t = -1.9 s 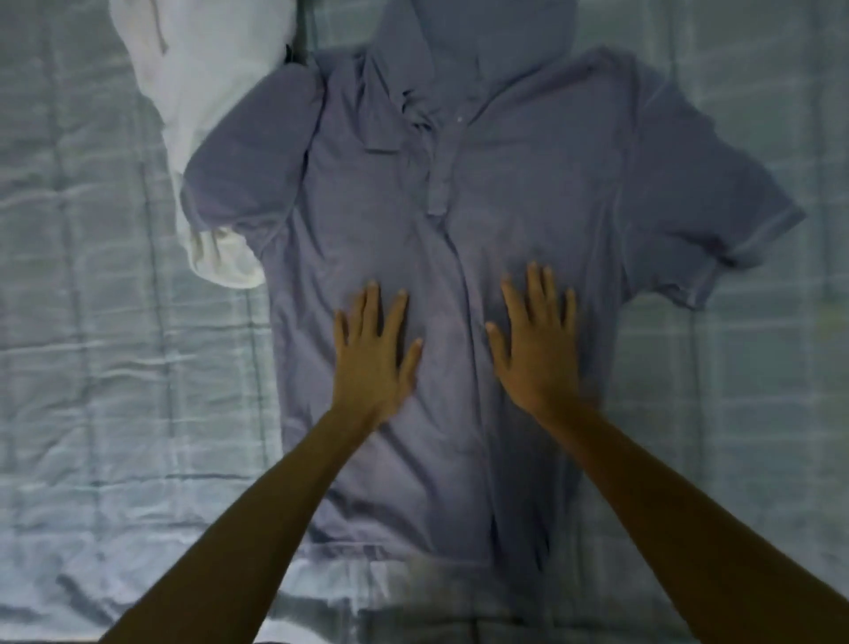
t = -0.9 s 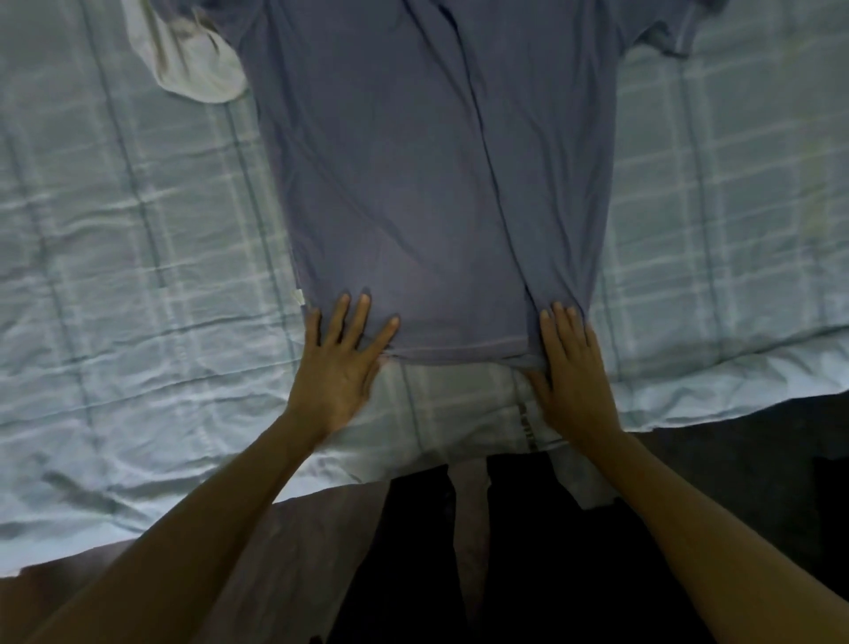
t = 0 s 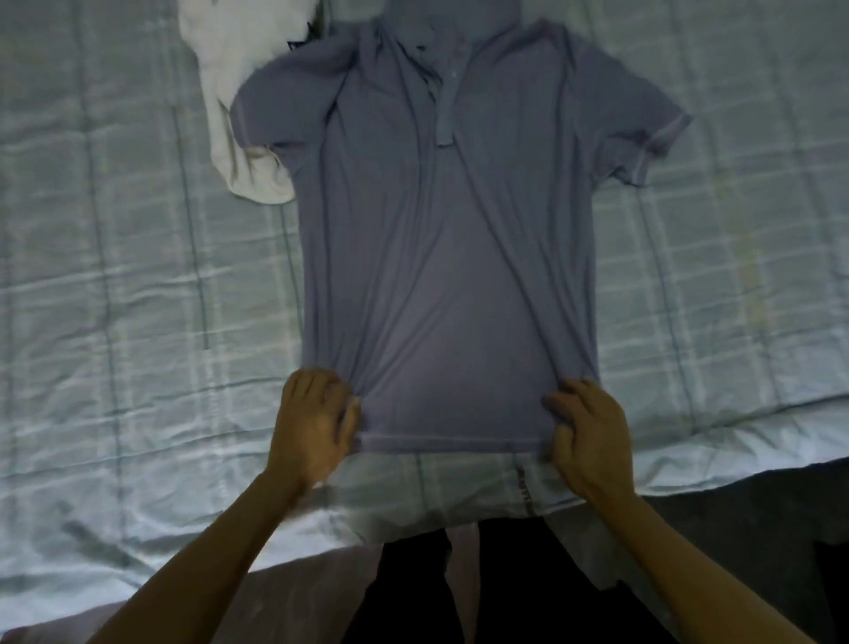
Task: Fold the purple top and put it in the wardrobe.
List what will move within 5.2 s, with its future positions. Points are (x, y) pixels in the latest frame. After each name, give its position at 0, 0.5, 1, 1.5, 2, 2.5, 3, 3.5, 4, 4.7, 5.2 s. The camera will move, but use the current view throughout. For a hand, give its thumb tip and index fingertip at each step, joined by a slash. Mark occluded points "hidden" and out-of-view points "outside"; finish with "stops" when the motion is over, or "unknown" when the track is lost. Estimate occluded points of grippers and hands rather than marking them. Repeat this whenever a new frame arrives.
purple polo shirt: (448, 226) (453, 219) (451, 218) (415, 228) (416, 234) (439, 208) (444, 228) (438, 217) (410, 222) (413, 244) (415, 244)
left hand: (354, 397)/(346, 400) (485, 218)/(479, 168) (530, 167)/(512, 118) (365, 159)/(360, 161) (270, 89)/(258, 106) (452, 133)/(458, 125) (407, 263)/(402, 240) (383, 344)/(361, 307) (373, 352)/(348, 343) (373, 374)/(364, 377) (367, 389)/(377, 397)
right hand: (561, 419)/(550, 399) (602, 224)/(608, 217) (625, 121)/(626, 131) (394, 117)/(407, 110) (421, 183)/(425, 167) (518, 148)/(515, 142) (513, 259)/(536, 247) (520, 341)/(521, 338) (411, 393)/(415, 383) (407, 435)/(394, 412) (448, 372)/(455, 333)

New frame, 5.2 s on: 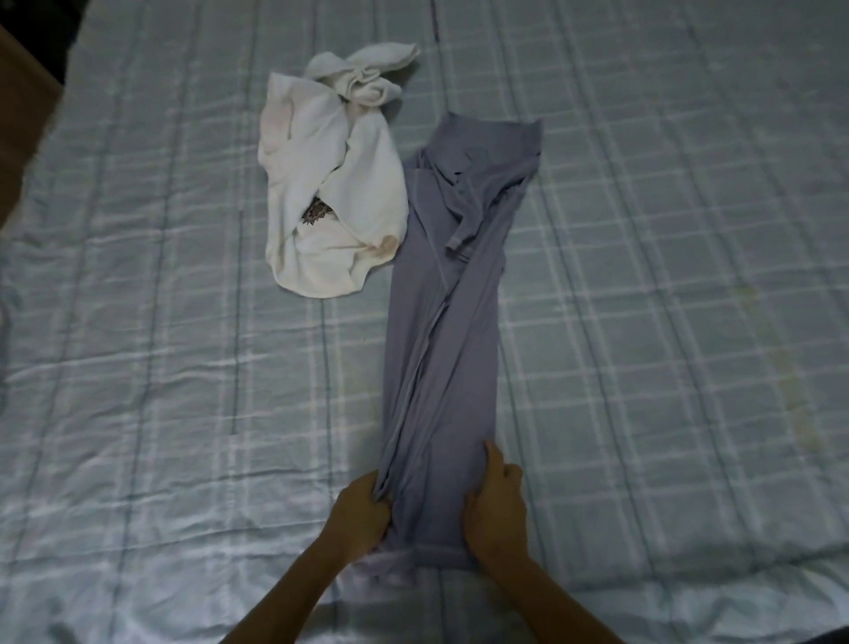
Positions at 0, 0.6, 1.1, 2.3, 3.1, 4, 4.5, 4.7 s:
purple polo shirt: (444, 339) (459, 377) (466, 339) (458, 327) (451, 363) (449, 362) (452, 386) (459, 398)
left hand: (389, 489)/(399, 499) (432, 493)/(408, 460) (460, 246)/(444, 235) (458, 269)/(445, 274) (408, 355)/(410, 372) (439, 461)/(421, 464) (385, 494)/(362, 501) (454, 577)/(428, 549)
right hand: (475, 476)/(483, 433) (541, 504)/(540, 465) (519, 271)/(526, 271) (484, 256)/(478, 250) (488, 343)/(482, 322) (480, 466)/(486, 427) (503, 549)/(504, 499) (509, 597)/(511, 553)

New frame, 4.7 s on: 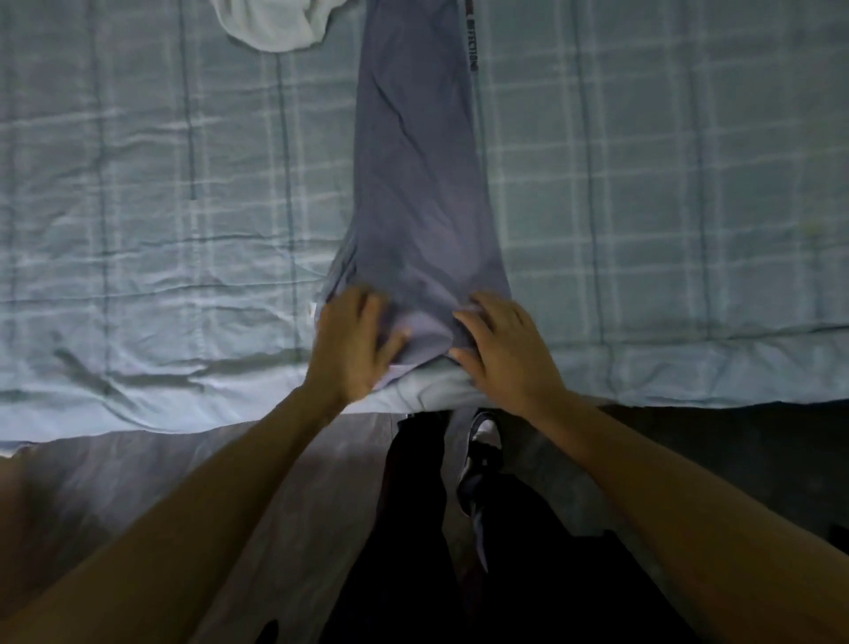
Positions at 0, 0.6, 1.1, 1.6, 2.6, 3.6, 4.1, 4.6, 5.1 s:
purple polo shirt: (418, 146) (421, 136) (430, 192) (418, 168) (426, 251) (433, 242) (432, 175) (429, 176) (425, 162)
left hand: (403, 324)/(382, 303) (385, 368)/(383, 323) (386, 413)/(386, 418) (390, 271)/(384, 233) (405, 329)/(396, 327) (418, 308)/(426, 295) (417, 160)/(407, 111) (449, 248)/(429, 148) (407, 205)/(420, 143)
right hand: (457, 349)/(465, 318) (499, 343)/(500, 341) (512, 378)/(524, 388) (470, 246)/(485, 211) (482, 329)/(500, 341) (458, 324)/(466, 319) (462, 160)/(476, 123) (424, 240)/(452, 144) (460, 203)/(452, 142)

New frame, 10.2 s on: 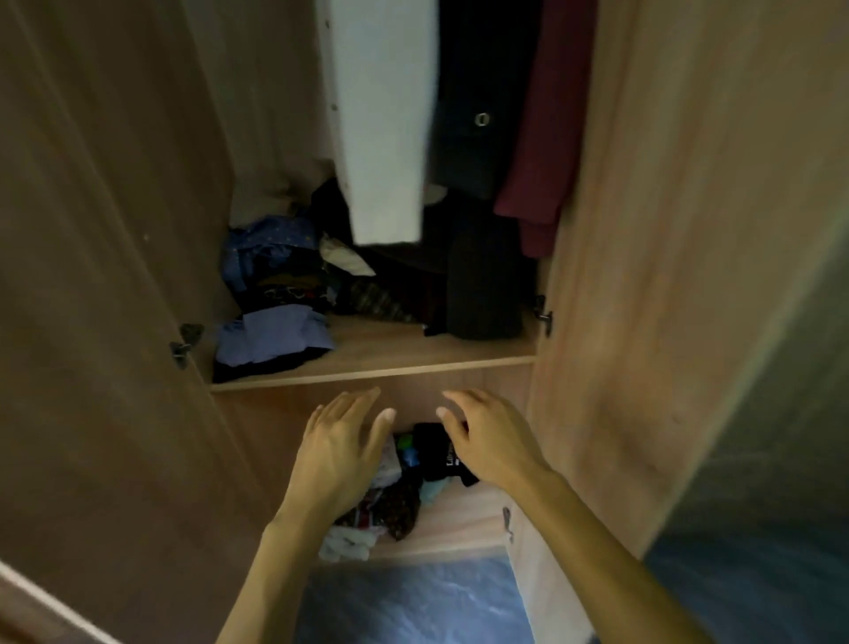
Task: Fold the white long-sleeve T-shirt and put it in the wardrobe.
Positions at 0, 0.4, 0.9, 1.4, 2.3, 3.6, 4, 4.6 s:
left hand: (388, 409)/(379, 393) (547, 552)/(530, 522) outside unknown
right hand: (441, 404)/(442, 384) (662, 586)/(666, 569) outside unknown

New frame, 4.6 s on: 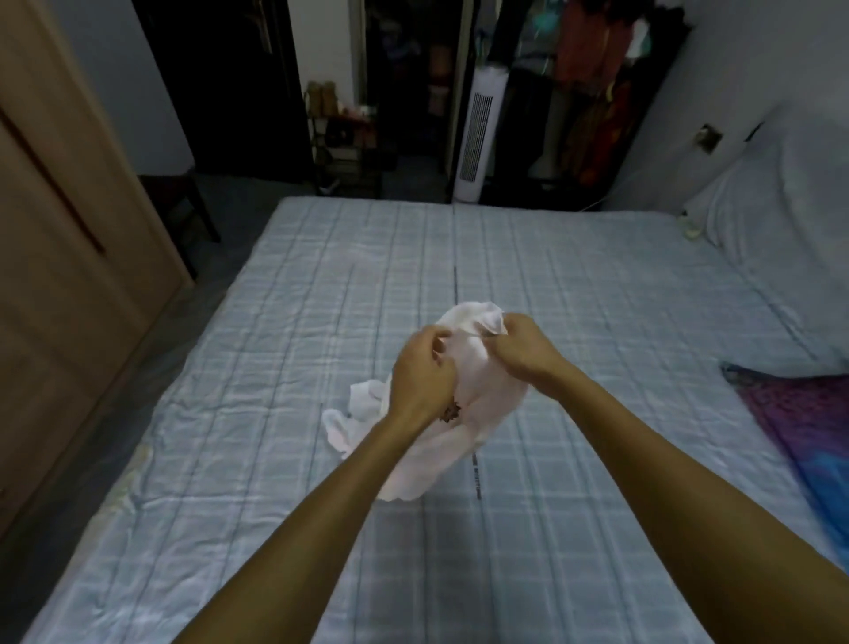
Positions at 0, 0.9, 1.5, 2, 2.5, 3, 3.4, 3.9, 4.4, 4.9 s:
white long-sleeve T-shirt: (444, 412) (697, 452) (666, 572) (586, 572) (505, 447) (482, 482) (482, 482) (482, 482) (470, 484) (476, 512)
left hand: (441, 357)/(455, 337) (507, 285)/(519, 293) (478, 280)/(440, 271) (475, 259)/(465, 265) (461, 332)/(450, 340) (453, 409)/(440, 396) (452, 478)/(437, 458) (408, 636)/(405, 578) (359, 625)/(396, 577) (397, 634)/(389, 631)
right hand: (485, 331)/(470, 331) (818, 263)/(819, 268) outside (792, 246)/(782, 271) (571, 348)/(583, 366) (532, 418)/(533, 413) (507, 491)/(517, 475) (513, 636)/(530, 595) outside/(543, 608) outside

